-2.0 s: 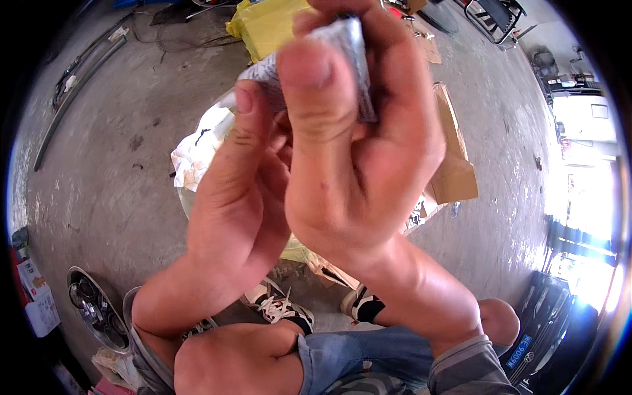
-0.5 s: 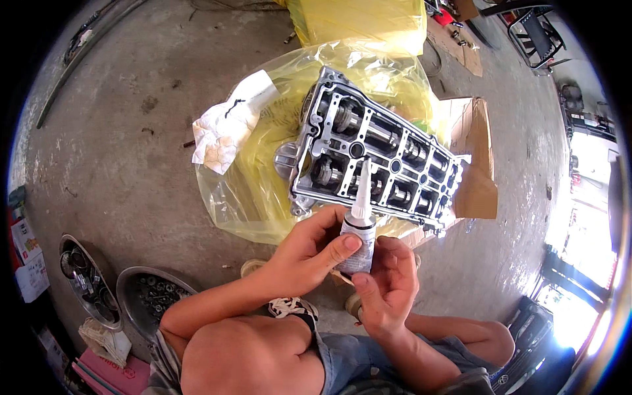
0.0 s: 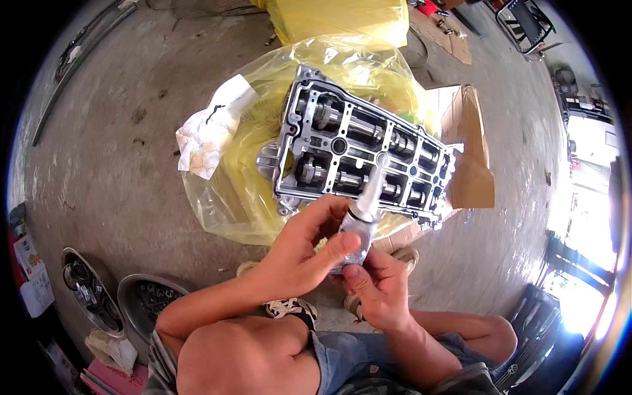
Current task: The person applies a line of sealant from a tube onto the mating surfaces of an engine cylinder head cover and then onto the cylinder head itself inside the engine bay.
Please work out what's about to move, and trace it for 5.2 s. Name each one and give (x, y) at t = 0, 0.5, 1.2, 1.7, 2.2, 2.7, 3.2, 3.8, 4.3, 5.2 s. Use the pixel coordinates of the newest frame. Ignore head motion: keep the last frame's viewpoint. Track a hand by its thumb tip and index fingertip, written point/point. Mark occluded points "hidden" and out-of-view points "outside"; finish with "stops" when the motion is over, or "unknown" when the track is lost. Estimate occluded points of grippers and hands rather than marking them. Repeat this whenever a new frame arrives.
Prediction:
black and silver sealant tube with white nozzle: (359, 224) (378, 211) (365, 198) (358, 216) (377, 203) (372, 185) (399, 202) (373, 191) (320, 210) (335, 229)
left hand: (354, 238)/(353, 226) (353, 248)/(352, 252) (351, 237)/(345, 247) (356, 256)/(344, 268) (355, 232)/(351, 245) (348, 251)/(334, 238) (351, 239)/(345, 224) (344, 226)/(354, 218) (342, 228)/(327, 192) (297, 230)/(353, 217)
right hand: (352, 260)/(343, 258) (363, 250)/(350, 250) (354, 243)/(355, 253) (358, 257)/(347, 262) (353, 240)/(349, 235) (376, 211)/(349, 212) (365, 231)/(356, 223) (348, 228)/(346, 217) (352, 229)/(356, 216) (342, 275)/(360, 199)

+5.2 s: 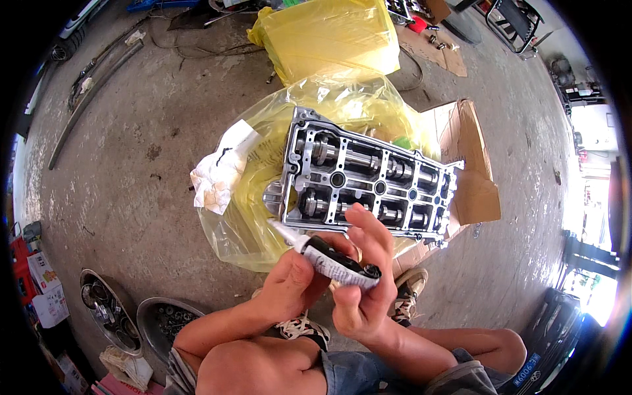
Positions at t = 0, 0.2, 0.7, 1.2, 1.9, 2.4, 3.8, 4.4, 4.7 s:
black and silver sealant tube with white nozzle: (328, 258) (339, 273) (396, 207) (300, 266) (303, 281) stops
left hand: (295, 259)/(349, 245) (325, 267)/(358, 265) (279, 277)/(274, 262) (285, 290)/(306, 298) (301, 281)/(310, 274) (292, 266)/(312, 281) (287, 265)/(307, 283) (292, 268)/(308, 289) (293, 267)/(309, 287)
right hand: (332, 296)/(349, 231) (349, 312)/(354, 257) (439, 161)/(403, 175) (322, 268)/(331, 255) (302, 298)/(299, 310) (300, 282)/(293, 296) (297, 286)/(289, 292) stops

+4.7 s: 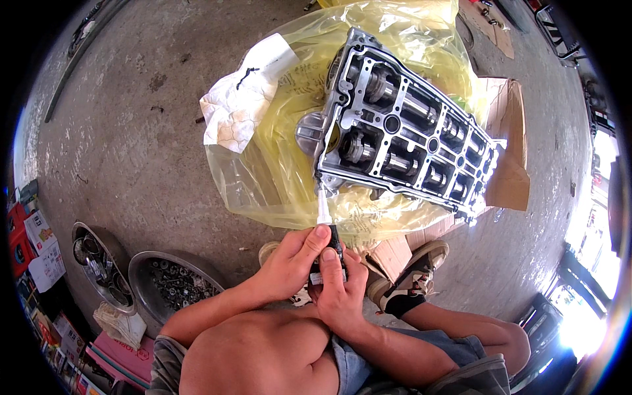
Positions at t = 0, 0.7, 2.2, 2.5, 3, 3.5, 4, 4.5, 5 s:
black and silver sealant tube with white nozzle: (332, 239) (335, 234) (343, 243) (373, 172) (364, 155) (364, 152) (364, 156) (363, 161) (357, 165)
left hand: (323, 226)/(338, 252) (327, 220)/(341, 247) (342, 236)/(364, 247) (363, 160)/(386, 200) (354, 137)/(384, 166) (352, 133)/(381, 164) (354, 139)/(381, 167) (352, 138)/(379, 177) (349, 152)/(374, 176)
right hand: (326, 253)/(316, 252) (334, 246)/(324, 259) (341, 259)/(331, 267) (380, 184)/(361, 198) (366, 172)/(362, 172) (364, 160)/(361, 171) (367, 165)/(358, 180) (369, 170)/(359, 184) (367, 172)/(350, 191)

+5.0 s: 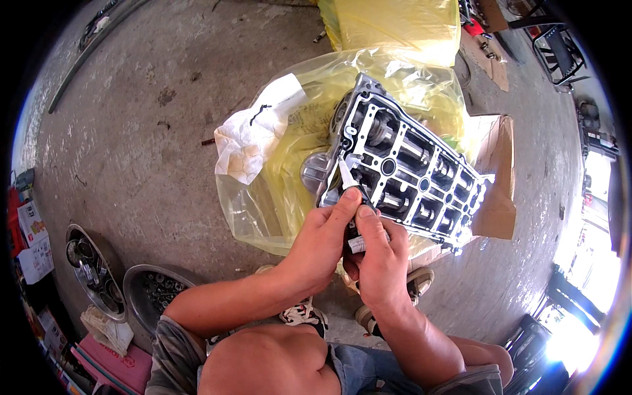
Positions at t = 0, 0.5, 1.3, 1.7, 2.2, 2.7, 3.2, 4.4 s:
black and silver sealant tube with white nozzle: (357, 204) (354, 228) (574, 91) (534, 24) (407, 69) (370, 53) (364, 40) (361, 44)
left hand: (351, 193)/(372, 215) (338, 213)/(367, 238) (556, 48)/(574, 97) outside/(518, 9) (238, 378)/(242, 361) (232, 380)/(240, 371) (224, 374)/(235, 363) (220, 376)/(231, 362)
right hand: (366, 211)/(349, 226) (351, 239)/(342, 259) (578, 137)/(583, 85) unknown

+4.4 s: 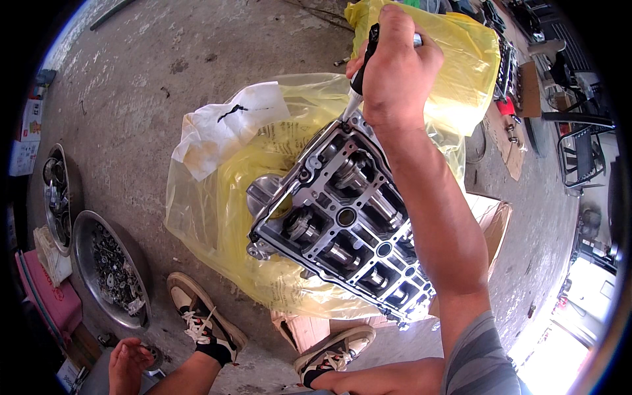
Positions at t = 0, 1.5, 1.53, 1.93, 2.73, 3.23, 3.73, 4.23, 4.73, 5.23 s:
black and silver sealant tube with white nozzle: (362, 71) (376, 83) (378, 83) (434, 70) (508, 256) (502, 238) (493, 231) (476, 219) stops
left hand: (121, 347)/(137, 340) (120, 344)/(136, 339) (120, 343)/(136, 339) (118, 339)/(133, 332) (112, 313)/(130, 307) (112, 320)/(128, 311) (107, 313)/(123, 307) (109, 321)/(124, 312) stops
right hand: (381, 20)/(368, 22) (411, 20)/(387, 41) (416, 20)/(390, 38) (481, 56)/(455, 49) (538, 230)/(529, 241) (533, 218)/(523, 230) (529, 209)/(516, 219) (508, 188)/(496, 205) (504, 187)/(490, 203) (505, 188)/(488, 204)

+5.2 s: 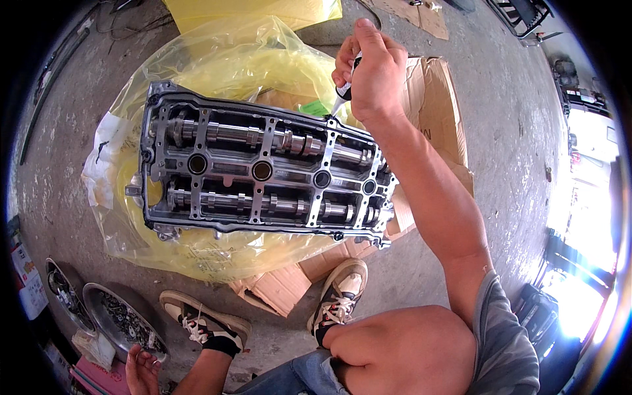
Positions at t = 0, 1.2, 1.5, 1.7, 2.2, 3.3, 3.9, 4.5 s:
black and silver sealant tube with white nozzle: (349, 81) (360, 89) (360, 91) (360, 95) (475, 112) (444, 125) (437, 122) (437, 120)
left hand: (128, 357)/(139, 347) (127, 357)/(139, 346) (127, 357)/(139, 346) (127, 357)/(137, 345) (123, 353)/(133, 341) (118, 342)/(130, 330) stops
right hand: (361, 25)/(353, 54) (373, 33)/(362, 62) (374, 35)/(363, 64) (377, 40)/(363, 70) (494, 84)/(492, 99) (477, 101)/(462, 112) (470, 95)/(453, 107) (474, 93)/(456, 106)

